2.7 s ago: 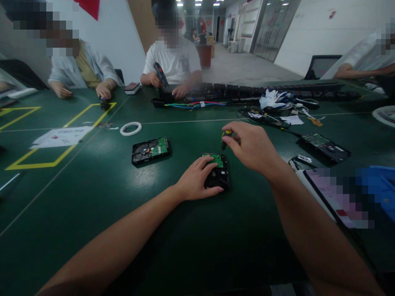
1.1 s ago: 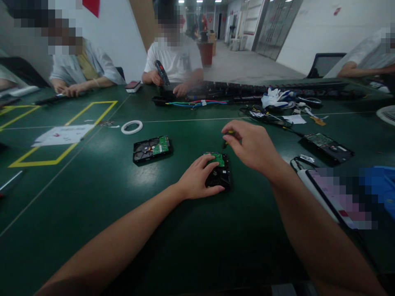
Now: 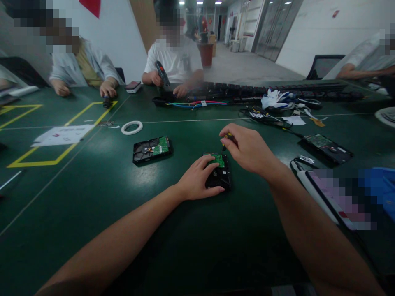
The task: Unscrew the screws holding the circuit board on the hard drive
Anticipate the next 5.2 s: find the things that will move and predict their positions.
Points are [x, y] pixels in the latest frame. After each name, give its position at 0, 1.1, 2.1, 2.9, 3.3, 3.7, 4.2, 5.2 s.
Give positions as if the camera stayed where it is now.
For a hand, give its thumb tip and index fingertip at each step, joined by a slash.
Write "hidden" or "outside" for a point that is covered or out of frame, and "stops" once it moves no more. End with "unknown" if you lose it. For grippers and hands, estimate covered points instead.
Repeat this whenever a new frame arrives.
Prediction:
right hand: [225, 139]/[221, 138] [227, 138]/[219, 136] [228, 140]/[215, 132] [224, 137]/[220, 139] [226, 138]/[220, 135] [225, 138]/[216, 134] [224, 137]/[220, 133] [224, 140]/[225, 136]

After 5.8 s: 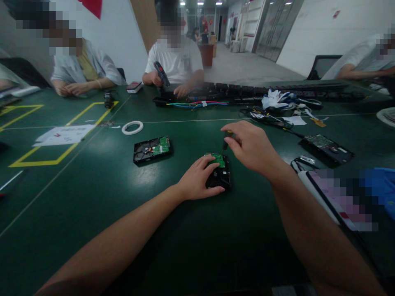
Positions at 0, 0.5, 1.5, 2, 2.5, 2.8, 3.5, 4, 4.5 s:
right hand: [228, 138]/[220, 133] [227, 138]/[220, 135] [227, 140]/[219, 139] [224, 139]/[218, 141] [230, 140]/[217, 138] [224, 140]/[220, 137] [226, 138]/[221, 134] [225, 140]/[220, 139] [227, 139]/[219, 133]

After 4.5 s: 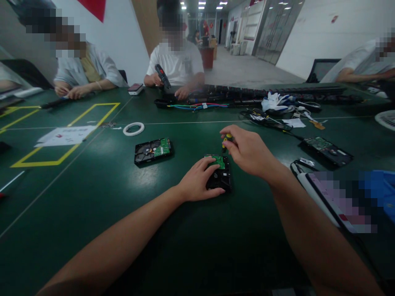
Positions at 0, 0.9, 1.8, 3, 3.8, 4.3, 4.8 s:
right hand: [227, 141]/[220, 135] [230, 142]/[217, 138] [227, 140]/[219, 138] [220, 139]/[218, 141] [218, 137]/[220, 142] [221, 136]/[218, 141] [223, 137]/[218, 141]

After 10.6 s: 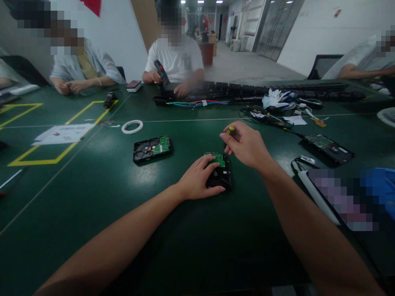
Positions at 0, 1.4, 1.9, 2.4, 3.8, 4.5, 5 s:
right hand: [219, 134]/[224, 134] [220, 141]/[230, 135] [223, 133]/[234, 139] [223, 139]/[224, 136] [226, 140]/[219, 132] [219, 139]/[224, 133] [223, 139]/[225, 132]

